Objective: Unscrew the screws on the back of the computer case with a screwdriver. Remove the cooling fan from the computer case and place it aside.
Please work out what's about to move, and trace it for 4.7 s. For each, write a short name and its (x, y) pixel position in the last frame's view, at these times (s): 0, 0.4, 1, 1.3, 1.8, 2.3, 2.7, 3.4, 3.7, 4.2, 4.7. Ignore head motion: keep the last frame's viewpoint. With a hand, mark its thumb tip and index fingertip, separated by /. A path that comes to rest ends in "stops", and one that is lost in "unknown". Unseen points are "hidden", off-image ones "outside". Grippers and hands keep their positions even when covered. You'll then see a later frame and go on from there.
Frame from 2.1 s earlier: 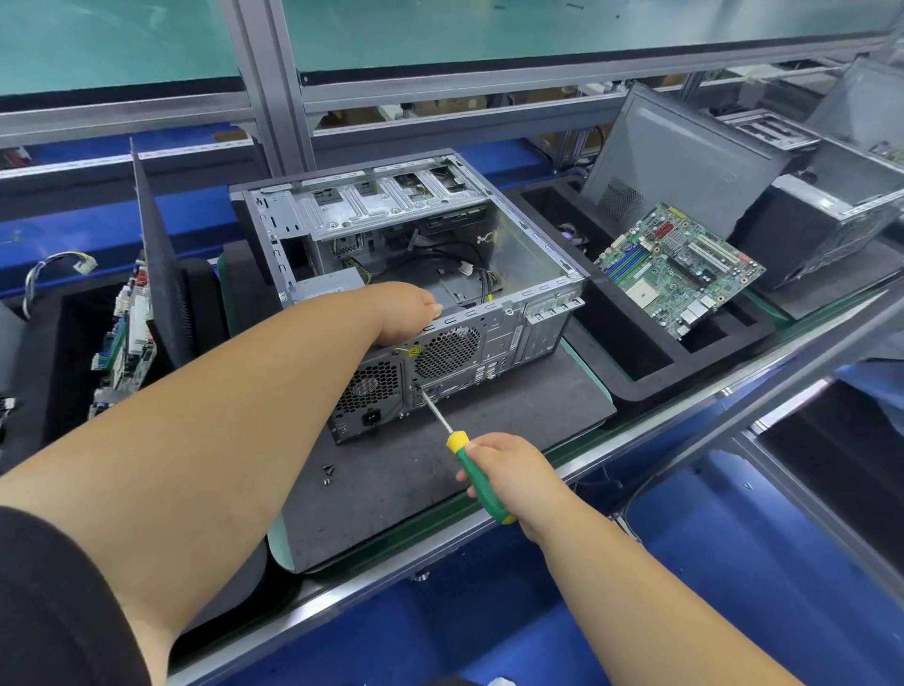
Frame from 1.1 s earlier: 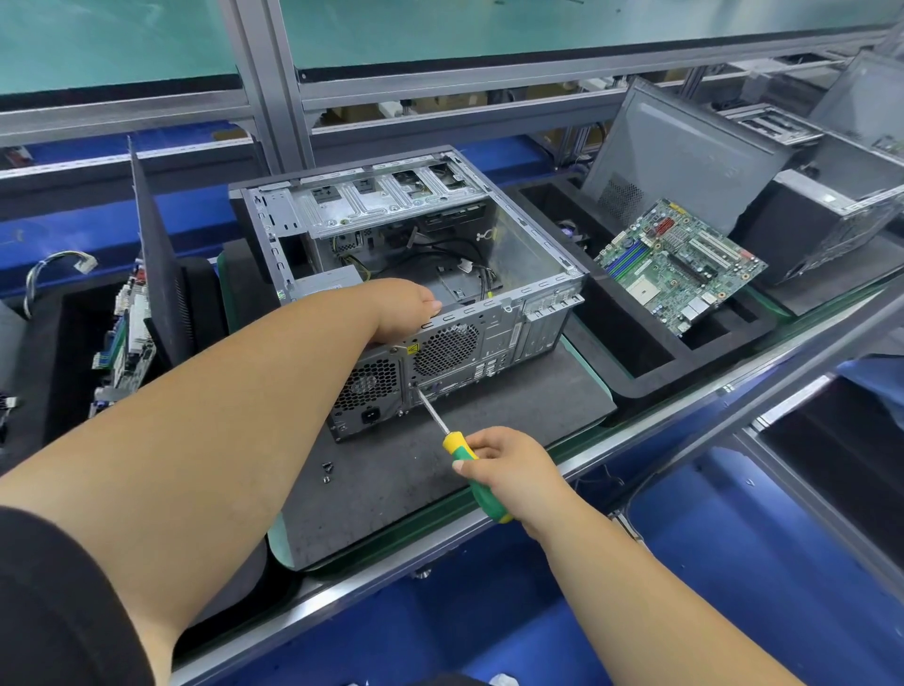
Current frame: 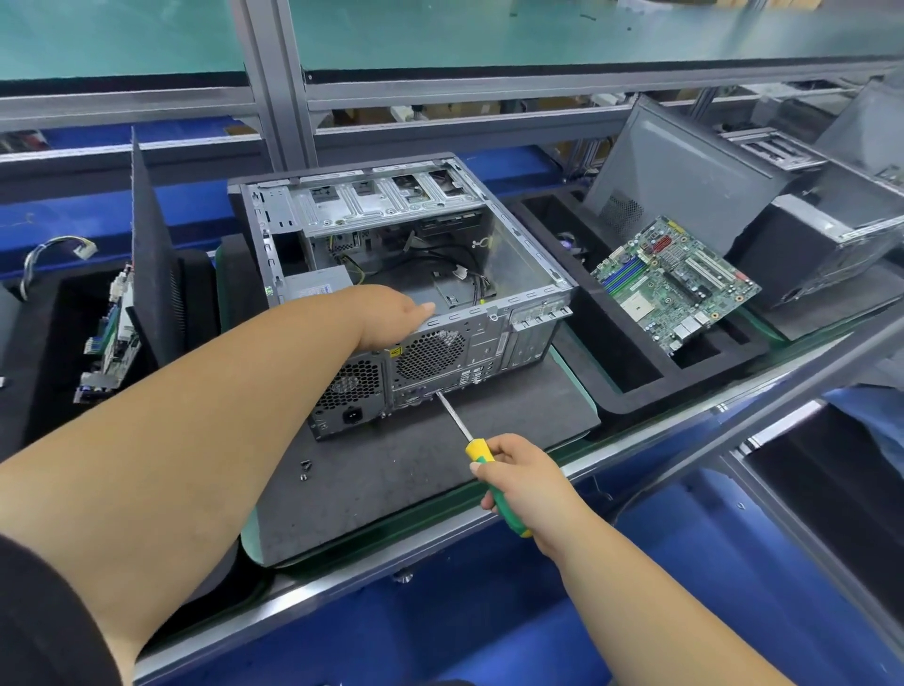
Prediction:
green and yellow screwdriver: (482, 455) (504, 451) (462, 454) (442, 454) (433, 438) (440, 416) stops
black square cooling fan: hidden hidden hidden hidden hidden hidden hidden hidden (431, 317) (421, 252) (396, 232)
small metal screw: (438, 393) (455, 391) (395, 413) (359, 432) (305, 460) stops
left hand: (433, 301)/(415, 304) (417, 293)/(420, 289) (391, 406)/(398, 406) (309, 441)/(315, 436) (301, 443)/(296, 447) (255, 336)/(277, 333) (347, 280)/(365, 272) (419, 267)/(427, 264) (426, 264)/(421, 266) (410, 229)/(408, 234) (374, 206)/(377, 226)
right hand: (472, 461)/(472, 453) (499, 459)/(495, 449) (462, 469)/(456, 463) (441, 469)/(435, 460) (438, 447)/(421, 436) (458, 413)/(439, 387) (484, 319)/(468, 320) (461, 316)/(440, 313) (444, 301)/(439, 301) (417, 216)/(412, 221) (458, 304)/(422, 312)

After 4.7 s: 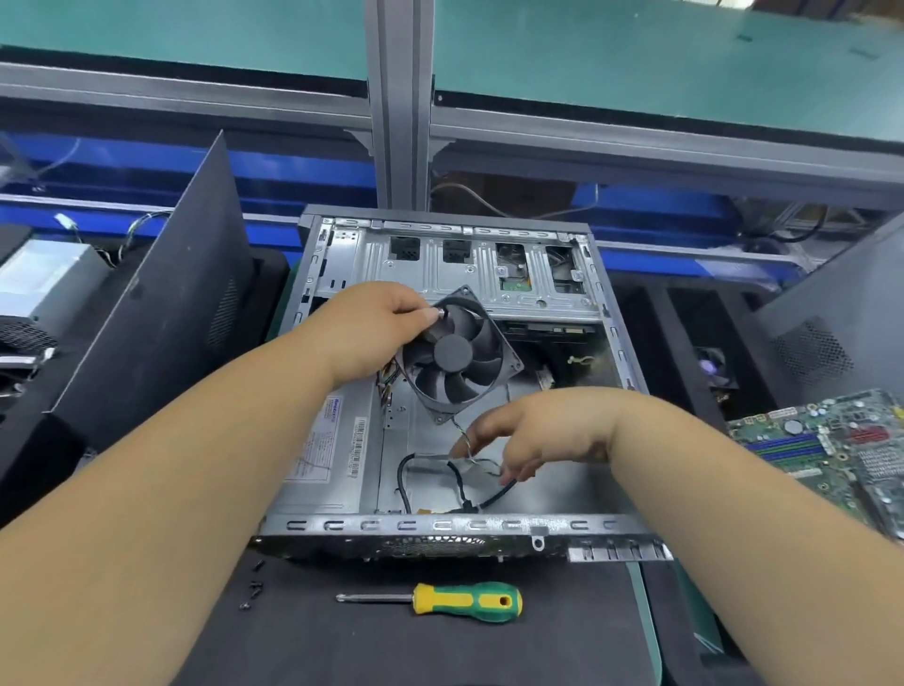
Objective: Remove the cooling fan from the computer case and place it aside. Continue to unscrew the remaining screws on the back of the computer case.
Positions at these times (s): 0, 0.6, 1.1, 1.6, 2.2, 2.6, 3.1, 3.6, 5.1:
green and yellow screwdriver: (431, 600) (431, 600) (431, 600) (431, 600) (431, 600) (431, 600) (430, 595) (402, 655) outside
black square cooling fan: (453, 352) (591, 321) (797, 396) (723, 569) (716, 598) stops
left hand: (437, 308)/(434, 332) (542, 299)/(547, 313) (749, 372)/(749, 391) (688, 405)/(692, 405) (619, 411)/(635, 412) (545, 446)/(567, 447) (167, 576)/(172, 588) (135, 645)/(144, 649) (229, 634)/(260, 536)
right hand: (505, 473)/(455, 459) (683, 356)/(660, 334) (822, 398)/(815, 377) (750, 542)/(759, 555) (710, 500)/(726, 480) (689, 559)/(696, 592) (452, 595)/(457, 556) (407, 660)/(404, 638) outside

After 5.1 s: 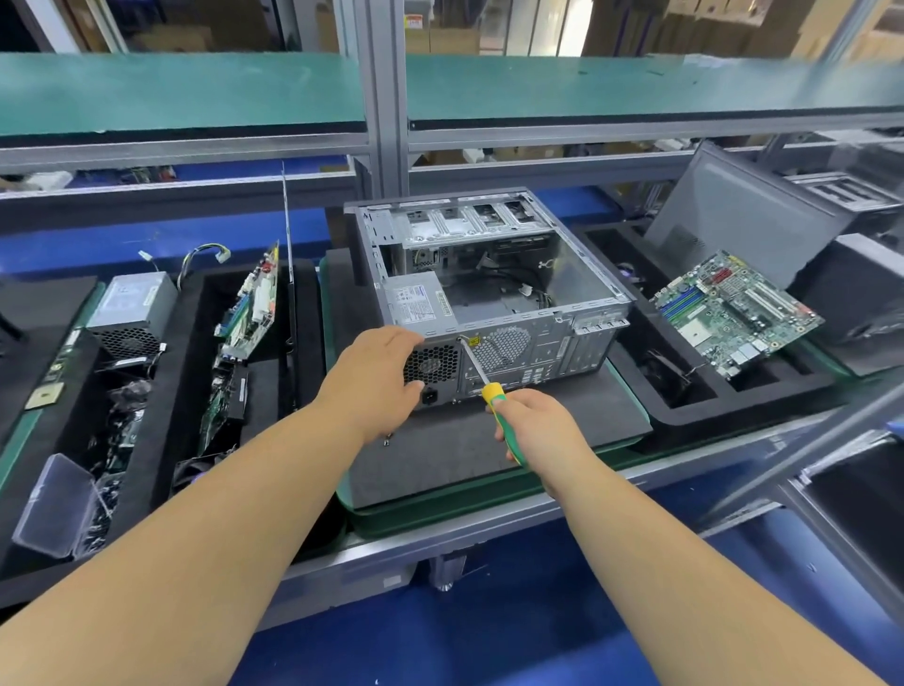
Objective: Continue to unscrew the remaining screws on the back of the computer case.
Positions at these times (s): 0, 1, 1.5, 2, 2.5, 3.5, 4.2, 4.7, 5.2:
left hand: (421, 374)/(420, 328) (442, 350)/(450, 298) (436, 347)/(474, 315) stops
right hand: (500, 398)/(490, 410) (486, 397)/(457, 426) (485, 393)/(474, 424) (477, 406)/(475, 418) (480, 402)/(472, 423) (484, 393)/(478, 425) (488, 393)/(493, 421) (478, 405)/(484, 416) (469, 406)/(463, 404)

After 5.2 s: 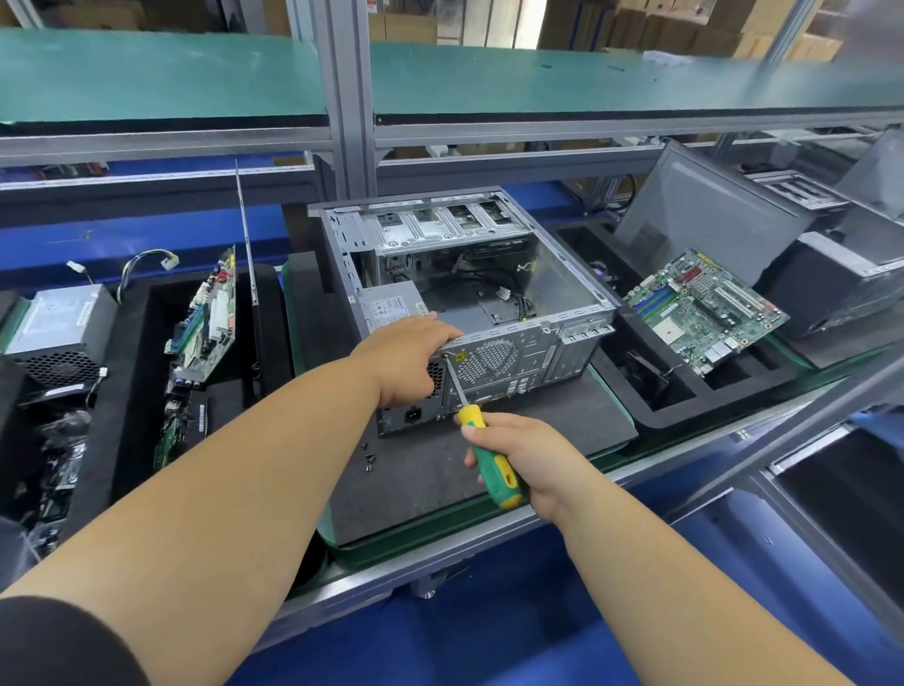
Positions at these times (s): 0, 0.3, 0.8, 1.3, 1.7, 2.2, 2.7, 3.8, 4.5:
green and yellow screwdriver: (473, 423) (478, 424) (474, 419) (489, 418) (486, 416) (490, 416) (481, 419) stops
left hand: (417, 372)/(462, 335) (416, 372)/(463, 333) (416, 371)/(462, 332) (416, 371)/(462, 331) (416, 372)/(462, 332) (417, 372)/(463, 333) (416, 371)/(461, 332) (413, 370)/(462, 333) (417, 349)/(451, 307)
right hand: (461, 431)/(454, 428) (465, 433)/(462, 422) (467, 417)/(459, 441) (481, 430)/(499, 426) (480, 420)/(460, 435) (490, 429)/(492, 435) (485, 417)/(479, 447) (469, 435)/(496, 433) (474, 423)/(479, 431)

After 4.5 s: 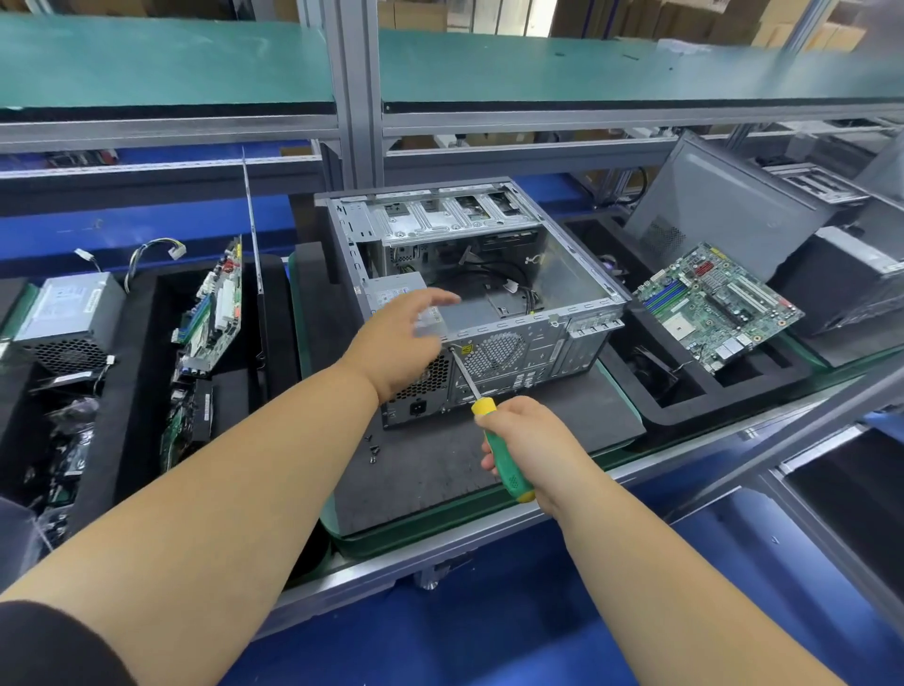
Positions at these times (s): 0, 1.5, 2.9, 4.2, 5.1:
green and yellow screwdriver: (487, 414) (492, 417) (482, 421) (491, 418) (482, 455)
small metal screw: (452, 348) (457, 349) (457, 352) (457, 353) (402, 416)
left hand: (423, 341)/(458, 298) (447, 357)/(469, 357) (450, 364)/(466, 360) (460, 351)/(469, 355) (372, 431)/(384, 437)
right hand: (479, 417)/(484, 424) (487, 418)/(482, 431) (483, 426)/(469, 435) (480, 428)/(488, 418) (489, 464)/(482, 468)

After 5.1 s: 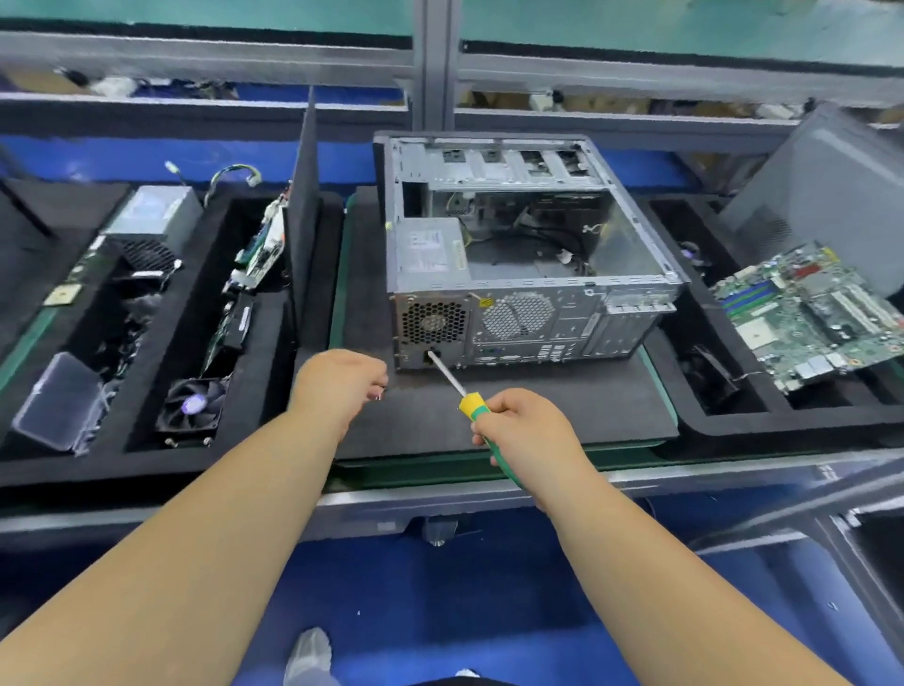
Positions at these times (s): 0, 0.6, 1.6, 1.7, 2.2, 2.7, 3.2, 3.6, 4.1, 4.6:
green and yellow screwdriver: (476, 410) (471, 412) (438, 372) (438, 371) (431, 375) (430, 370) (430, 368) (430, 374) (423, 370) (422, 368)
small metal screw: (410, 359) (376, 390) hidden hidden hidden hidden hidden hidden hidden hidden
left hand: (378, 367)/(387, 374) (368, 392)/(374, 386) (400, 314)/(418, 276) (397, 311)/(418, 276) (400, 307)/(418, 277) (398, 308)/(418, 277) (387, 313)/(419, 276) (379, 313)/(420, 273) (380, 315)/(419, 275) (359, 324)/(416, 275)
right hand: (481, 420)/(473, 423) (473, 420)/(469, 420) (441, 388)/(434, 380) (441, 388)/(432, 379) (418, 394)/(429, 370) (432, 367)/(413, 386) (432, 369)/(432, 399) (409, 381)/(430, 387) (414, 373)/(412, 388) (419, 369)/(397, 386)

